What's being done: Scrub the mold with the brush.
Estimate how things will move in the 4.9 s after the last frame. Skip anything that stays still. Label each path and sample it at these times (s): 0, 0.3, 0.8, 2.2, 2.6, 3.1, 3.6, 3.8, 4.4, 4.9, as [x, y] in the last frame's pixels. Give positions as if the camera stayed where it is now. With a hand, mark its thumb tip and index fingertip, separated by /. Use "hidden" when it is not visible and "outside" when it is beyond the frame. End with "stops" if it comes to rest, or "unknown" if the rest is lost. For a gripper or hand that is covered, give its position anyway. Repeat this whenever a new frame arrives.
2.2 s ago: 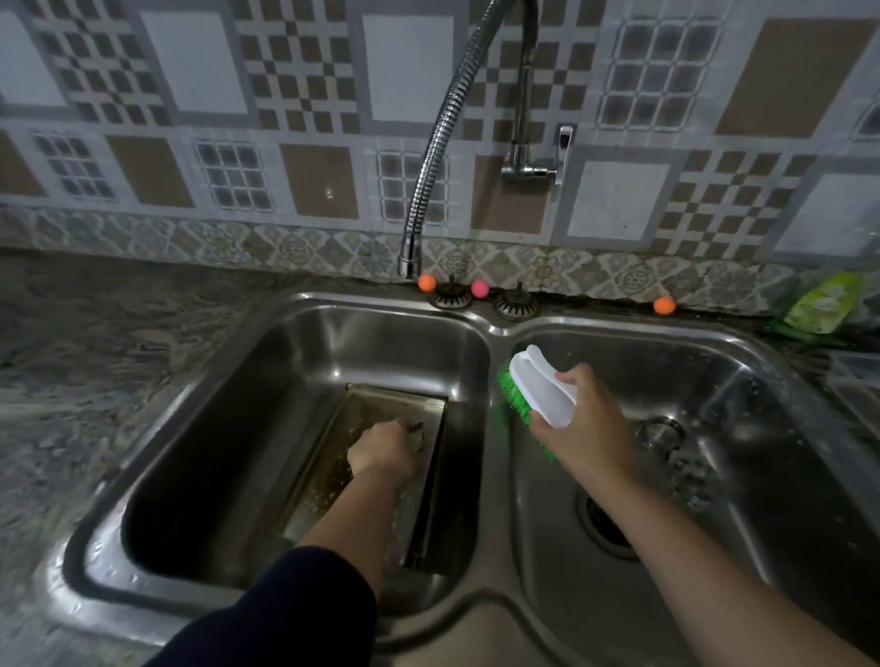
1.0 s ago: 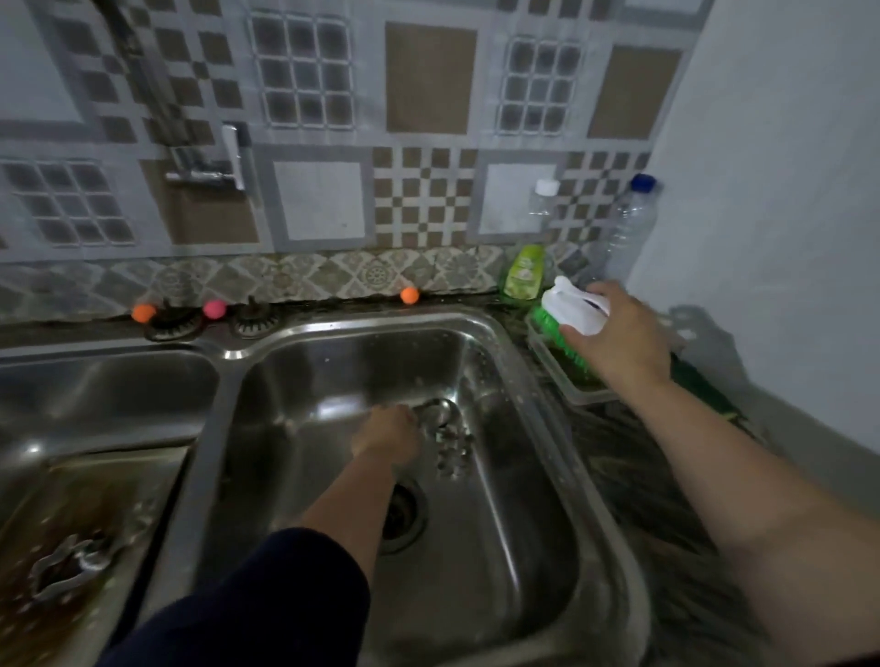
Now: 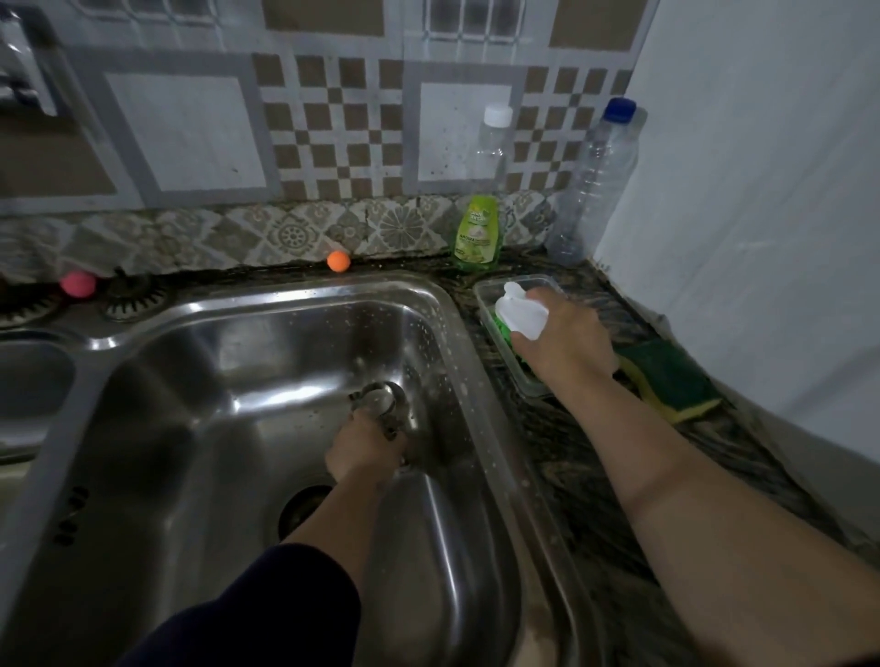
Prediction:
white scrub brush with green bristles: [520, 315] [512, 289] [270, 384] [203, 351] [156, 359] [125, 364] [55, 418] outside outside [114, 467]
small fluted metal mold: [393, 432] [368, 388] [250, 396] [199, 363] [160, 366] [104, 371] outside outside outside outside
left hand: [405, 431]/[381, 418] [389, 401]/[362, 377] [277, 418]/[269, 376] [156, 349]/[261, 365] [142, 328]/[234, 340] [107, 386]/[142, 360] outside/[18, 411] outside outside [25, 448]/[68, 419]
right hand: [514, 325]/[530, 283] [497, 306]/[520, 260] [282, 423]/[286, 358] [193, 390]/[221, 313] [151, 401]/[177, 319] [132, 407]/[128, 329] [60, 459]/[81, 394] outside/[17, 444] outside [112, 515]/[137, 425]

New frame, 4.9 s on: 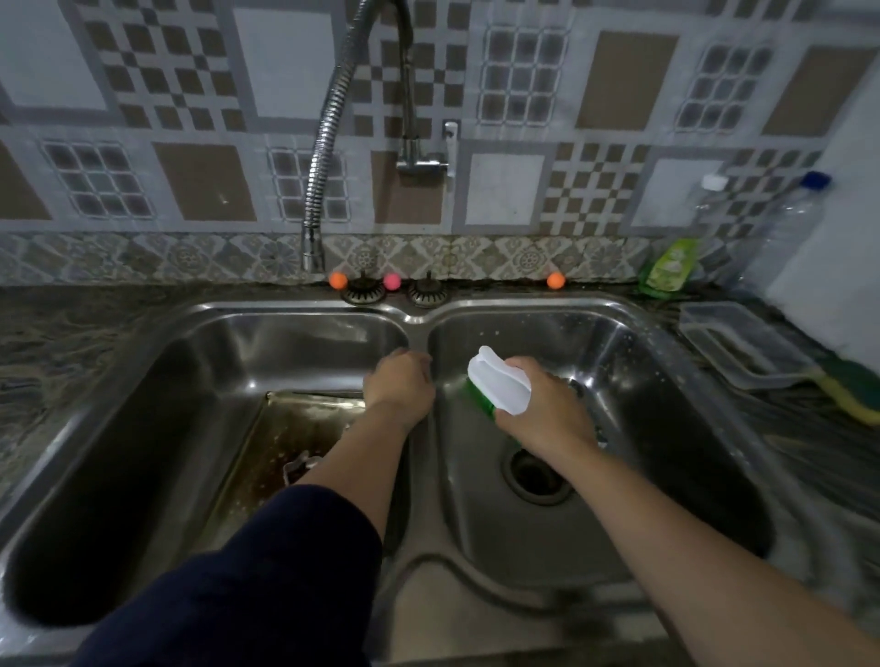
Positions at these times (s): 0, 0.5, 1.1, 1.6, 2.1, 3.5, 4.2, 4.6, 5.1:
white scrub brush with green bristles: [496, 382] [732, 336] [733, 337] [737, 330] [637, 361] [600, 360] [607, 337] [641, 330] [622, 353]
lobed metal mold: [589, 436] [589, 436] [593, 431] [594, 431] hidden [551, 374] [568, 377] [595, 382] [584, 387]
left hand: [423, 369]/[431, 359] [584, 414]/[576, 414] [619, 437]/[566, 412] [609, 423]/[582, 413] [616, 397]/[590, 380] [540, 357]/[573, 369] [561, 354]/[591, 369] [581, 353]/[608, 369] [586, 379]/[561, 364]
right hand: [499, 409]/[506, 359] [723, 350]/[734, 313] [726, 334]/[721, 313] [733, 336]/[737, 306] [639, 382]/[633, 337] [601, 387]/[599, 337] [602, 352]/[611, 308] [634, 338]/[643, 303] [627, 374]/[614, 329]

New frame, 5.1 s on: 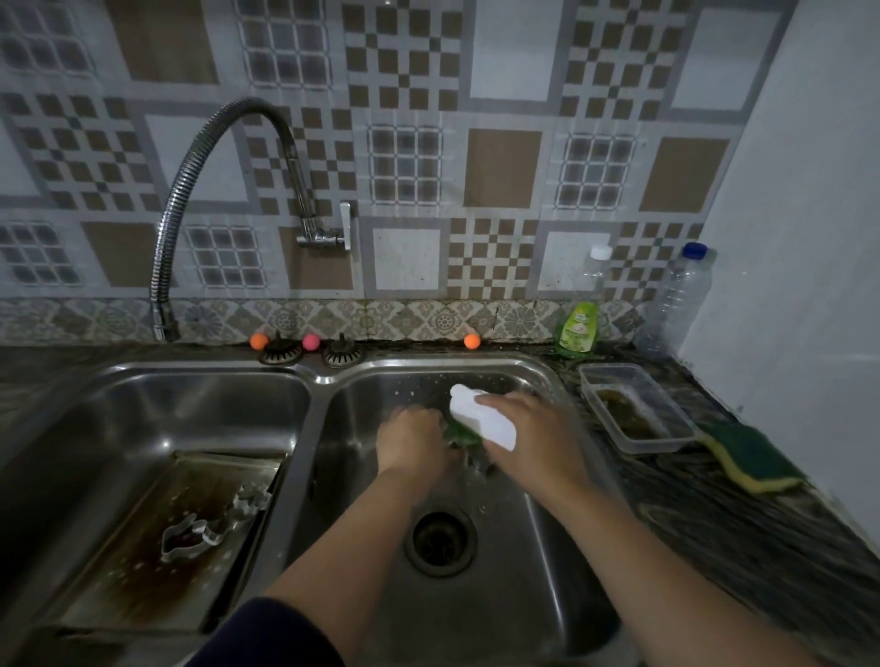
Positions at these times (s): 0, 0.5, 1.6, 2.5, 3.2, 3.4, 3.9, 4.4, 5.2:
white scrub brush with green bristles: [480, 418] [415, 417] [258, 456] [339, 438] [623, 380] [618, 392] [615, 392] [603, 360] [444, 433]
lobed metal mold: [467, 451] hidden [182, 469] [180, 516] stops
round metal mold: [486, 455] [486, 455] [486, 455] [486, 455] [486, 455] [486, 455] [491, 465] [498, 446] [406, 438]
left hand: [457, 443]/[437, 428] [388, 432]/[370, 398] [172, 480]/[170, 475] [254, 444]/[266, 432] [484, 464]/[481, 463] [497, 468]/[485, 440] [499, 464]/[485, 450] [496, 429]/[507, 443] [396, 412]/[438, 420]
right hand: [483, 440]/[474, 394] [423, 443]/[416, 393] [263, 476]/[264, 426] [335, 460]/[349, 415] [609, 375]/[624, 360] [610, 397]/[619, 372] [612, 398]/[621, 367] [598, 371]/[607, 336] [441, 420]/[457, 398]

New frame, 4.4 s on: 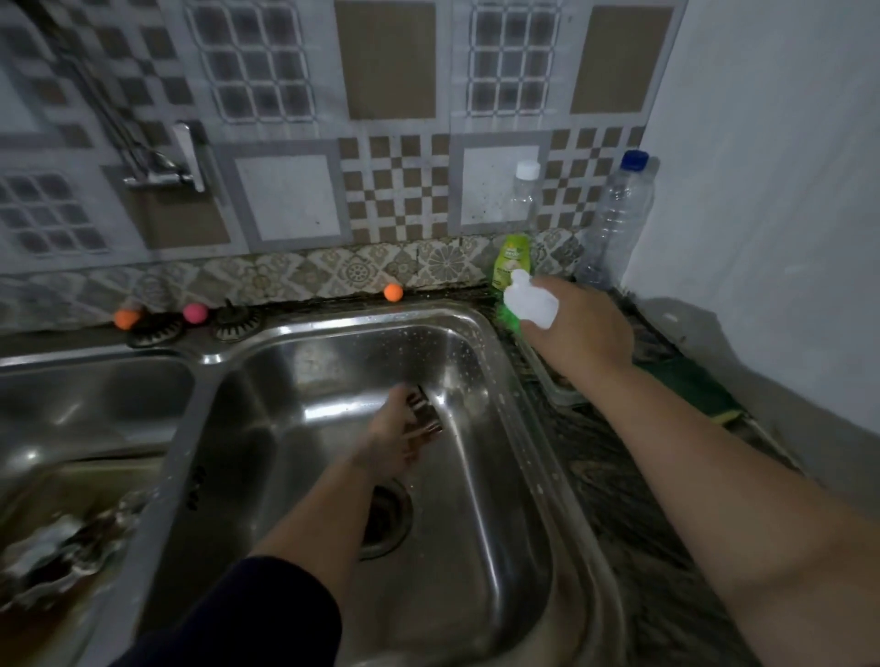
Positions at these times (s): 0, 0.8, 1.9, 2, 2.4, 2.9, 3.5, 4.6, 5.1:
white scrub brush with green bristles: [528, 304] [369, 401] [381, 376] [383, 379] [370, 354] [282, 372] [157, 391] [239, 442] [507, 427]
round metal mold: [421, 413] [301, 423] [320, 416] [320, 415] [313, 398] [210, 419] [82, 467] [126, 518] [30, 594]
left hand: [417, 394]/[428, 410] [280, 396]/[334, 399] [344, 426]/[330, 392] [348, 441]/[339, 387] [334, 406]/[313, 369] [158, 404]/[213, 396] [28, 432]/[58, 434] [83, 518]/[101, 485] [421, 486]/[426, 451]
right hand: [522, 318]/[532, 274] [321, 405]/[346, 373] [340, 400]/[349, 349] [342, 401]/[351, 353] [339, 378]/[354, 327] [236, 398]/[248, 345] [21, 433]/[53, 378] [92, 498]/[124, 441] [463, 472]/[482, 426]

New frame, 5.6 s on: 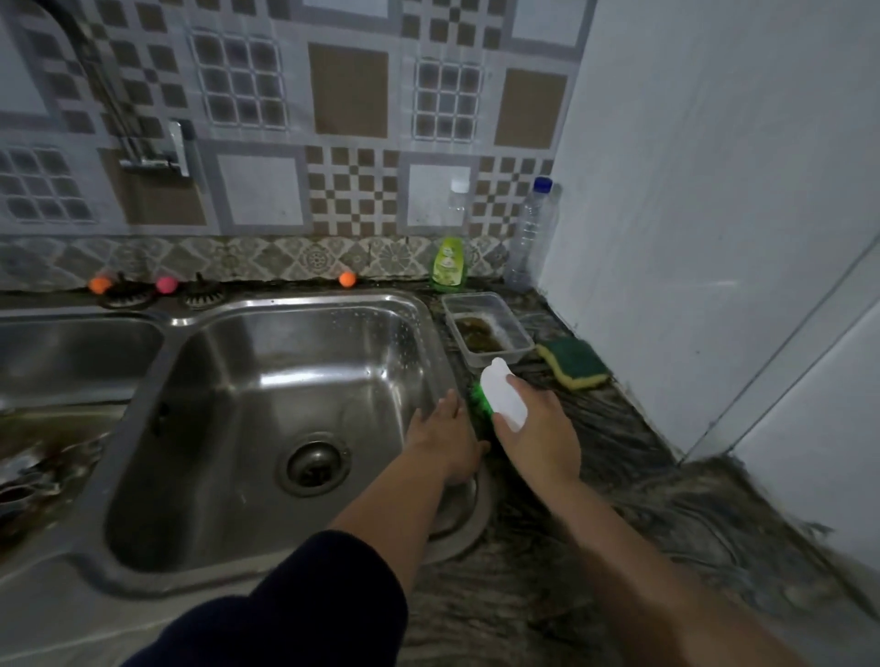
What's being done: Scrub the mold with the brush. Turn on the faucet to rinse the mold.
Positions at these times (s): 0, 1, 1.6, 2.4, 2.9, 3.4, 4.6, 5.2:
lobed metal mold: [8, 473] [8, 473] [8, 473] [8, 473] [17, 463] [27, 454] [11, 427] [13, 406]
chrome faucet lever: [180, 147] [180, 147] [180, 147] [171, 166] [161, 164] stops
left hand: [486, 438]/[458, 391] [67, 395]/[88, 364] outside outside outside/[14, 385] [31, 455]/[41, 444] outside/[31, 404] outside/[30, 389]
right hand: [494, 412]/[509, 373] [205, 392]/[202, 374] [140, 236]/[163, 211] [153, 175]/[164, 175] [48, 419]/[30, 409] [32, 430]/[41, 433] [24, 426]/[25, 413] [15, 389]/[13, 391]

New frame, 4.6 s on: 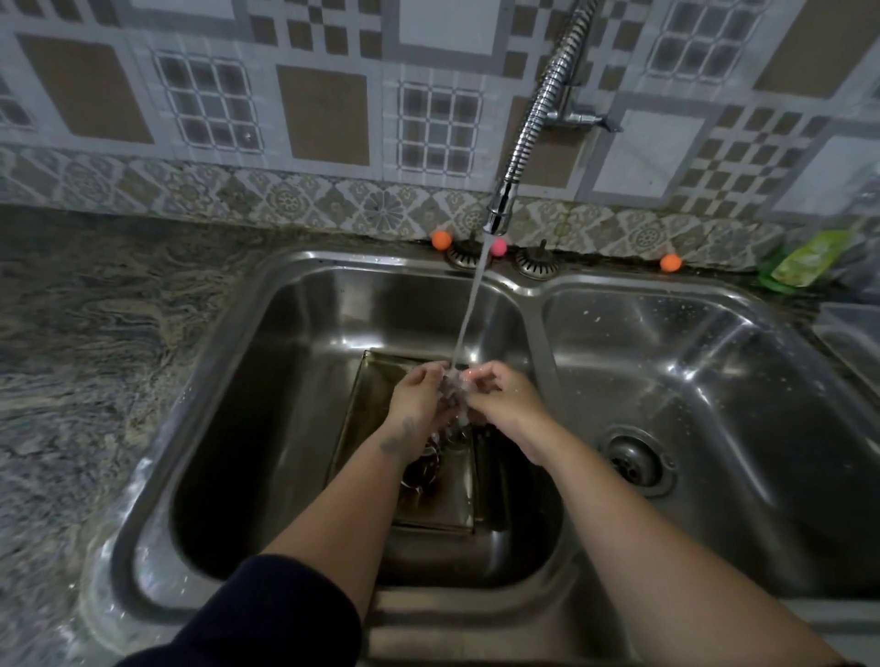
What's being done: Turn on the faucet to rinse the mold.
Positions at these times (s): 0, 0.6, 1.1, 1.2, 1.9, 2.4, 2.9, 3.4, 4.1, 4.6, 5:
small fluted metal mold: [455, 415] [455, 415] [455, 415] [455, 415] [455, 415] [455, 415] [455, 415] [457, 399] [460, 376] [453, 383] [461, 387]
lobed metal mold: [452, 389] [444, 366] [460, 368] [454, 359] [566, 363] [694, 443] [690, 437] [691, 450] stops
left hand: [439, 366]/[455, 366] [435, 357]/[448, 350] [453, 368]/[454, 364] [447, 361]/[448, 359] [537, 367]/[531, 335] [599, 413]/[560, 361] [595, 408]/[559, 357] [528, 412]/[509, 369] [437, 402]/[437, 374] [442, 362]/[454, 356] [447, 378]/[453, 369]
right hand: [463, 390]/[460, 377] [446, 350]/[428, 348] [462, 361]/[451, 353] [455, 350]/[449, 346] [542, 362]/[562, 367] [694, 452]/[695, 433] [707, 444]/[699, 423] [537, 350]/[519, 337] [453, 376]/[456, 370] [454, 375]/[454, 366] [462, 369]/[453, 368]

